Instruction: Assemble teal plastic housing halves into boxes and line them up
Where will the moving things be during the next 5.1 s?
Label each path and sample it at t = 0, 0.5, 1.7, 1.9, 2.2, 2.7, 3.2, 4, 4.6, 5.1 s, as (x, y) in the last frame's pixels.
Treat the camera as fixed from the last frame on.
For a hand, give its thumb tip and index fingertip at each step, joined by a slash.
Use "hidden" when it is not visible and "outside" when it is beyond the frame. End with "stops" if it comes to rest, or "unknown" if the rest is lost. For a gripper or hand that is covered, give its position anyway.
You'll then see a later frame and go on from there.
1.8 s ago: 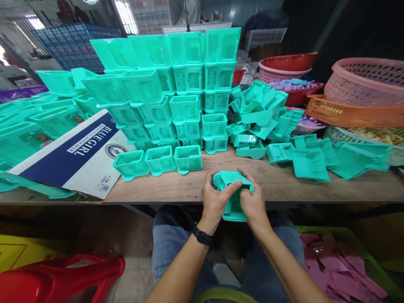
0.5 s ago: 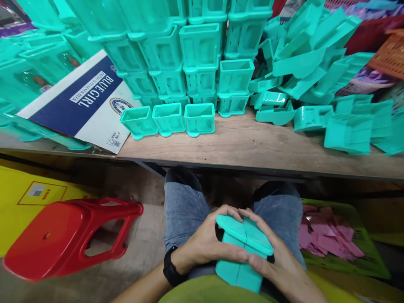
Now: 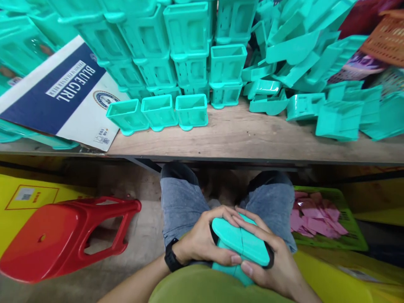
teal plastic box: (240, 247) (238, 240) (238, 242) (239, 239) (241, 239) (241, 239) (238, 236) (241, 238) (240, 236) (248, 199)
left hand: (244, 277)/(239, 230) (242, 259)/(237, 220) (247, 277)/(242, 233) (248, 268)/(241, 224) (250, 267)/(241, 231) (248, 266)/(238, 236) (248, 257)/(237, 232) (251, 255)/(239, 235) (251, 252)/(238, 230) (256, 248)/(243, 173)
right hand: (237, 261)/(232, 219) (235, 253)/(233, 210) (233, 262)/(232, 222) (235, 258)/(232, 217) (235, 260)/(237, 221) (233, 258)/(238, 229) (236, 253)/(238, 222) (243, 248)/(239, 224) (245, 240)/(239, 211) (262, 185)/(237, 187)

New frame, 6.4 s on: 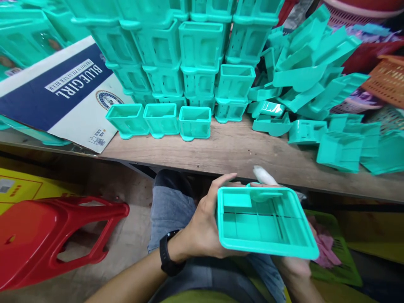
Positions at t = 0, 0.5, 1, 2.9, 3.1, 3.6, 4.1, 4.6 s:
teal plastic box: (265, 221) (275, 229) (231, 163) (254, 180) (264, 189) (271, 191) (271, 192) (251, 187)
left hand: (263, 262)/(237, 176) (262, 264)/(244, 196) (232, 182)/(215, 151) (256, 207)/(233, 161) (257, 214)/(238, 170) (257, 211)/(242, 170) (267, 221)/(237, 158) (258, 202)/(245, 167)

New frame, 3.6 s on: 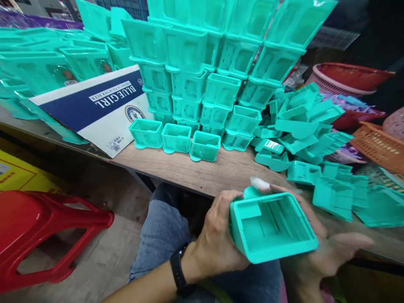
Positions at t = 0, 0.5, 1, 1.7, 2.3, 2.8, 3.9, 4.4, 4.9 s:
teal plastic box: (273, 226) (267, 224) (251, 216) (247, 201) (247, 208) (247, 171) (233, 152) stops
teal plastic housing half: hidden hidden hidden hidden hidden hidden (329, 118) (292, 178) (275, 187)
left hand: (256, 244)/(246, 200) (266, 257)/(243, 188) (257, 234)/(249, 198) (254, 224)/(232, 188) (253, 234)/(228, 195) (238, 202)/(241, 180) (239, 165)/(250, 157) (281, 198)/(276, 157) (277, 173)/(260, 170)
right hand: (354, 229)/(268, 190) (323, 220)/(282, 187) (272, 211)/(253, 188) (292, 192)/(268, 176) unknown

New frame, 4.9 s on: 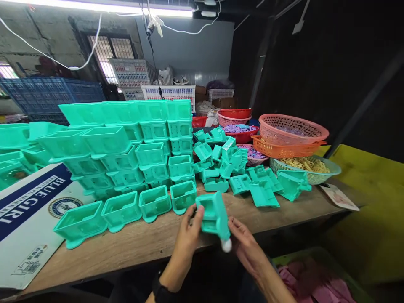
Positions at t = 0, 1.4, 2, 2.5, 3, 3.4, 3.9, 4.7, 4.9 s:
teal plastic housing half: (213, 215) (200, 224) (197, 229) (195, 232) (194, 231) (193, 231) (194, 231) (191, 229) (191, 229)
teal plastic housing half: (263, 194) (234, 215) (210, 231) (212, 236) (209, 228) (209, 228) (208, 226) (204, 228) (204, 229)
left hand: (202, 205)/(202, 203) (216, 241)/(194, 201) (214, 257)/(189, 203) (211, 266)/(189, 205) (210, 258)/(189, 208) (211, 256)/(189, 208) (210, 259)/(189, 208) (211, 264)/(186, 205) (210, 263)/(187, 206)

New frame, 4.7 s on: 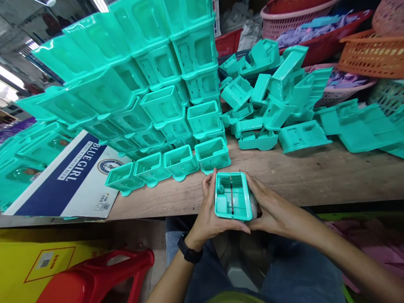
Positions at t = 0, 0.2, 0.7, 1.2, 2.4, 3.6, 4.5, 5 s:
teal plastic housing half: (223, 195) (223, 196) (221, 196) (223, 197) (231, 187) (231, 189) (219, 196) (235, 190)
teal plastic housing half: (241, 196) (241, 197) (238, 199) (241, 201) (238, 202) (237, 207) (229, 209) (244, 208)
left hand: (252, 239)/(216, 168) (251, 238)/(216, 168) (256, 239)/(219, 176) (257, 228)/(218, 183) (233, 221)/(222, 184) (228, 223)/(217, 185) (238, 221)/(225, 188) (259, 221)/(238, 190)
right hand: (238, 227)/(237, 170) (238, 225)/(233, 173) (238, 220)/(245, 174) (240, 220)/(252, 176) (246, 207)/(237, 169) (246, 214)/(238, 178) (216, 216)/(216, 180) (247, 180)/(230, 180)

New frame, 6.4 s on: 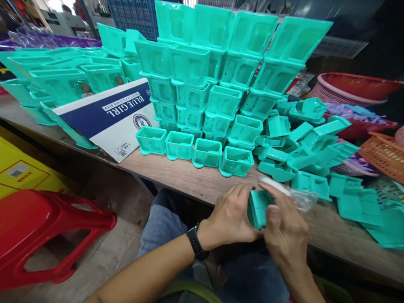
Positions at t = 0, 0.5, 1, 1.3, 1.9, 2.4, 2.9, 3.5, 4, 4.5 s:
teal plastic housing half: (259, 200) (253, 202) (259, 208) (260, 209) (261, 215) (257, 217) (265, 211) (262, 227) (260, 208) (263, 204)
teal plastic housing half: (261, 218) (254, 217) (266, 230) (262, 232) (262, 236) (259, 236) (270, 233) (261, 247) (265, 225) (263, 217)
left hand: (263, 225)/(259, 196) (261, 223)/(256, 196) (261, 245)/(235, 205) (255, 246)/(236, 197) (261, 250)/(256, 213) (260, 252)/(260, 212) (273, 252)/(262, 203) (263, 253)/(268, 218) (260, 230)/(259, 203) (257, 218)/(261, 198)
right hand: (270, 203)/(258, 186) (264, 194)/(248, 187) unknown

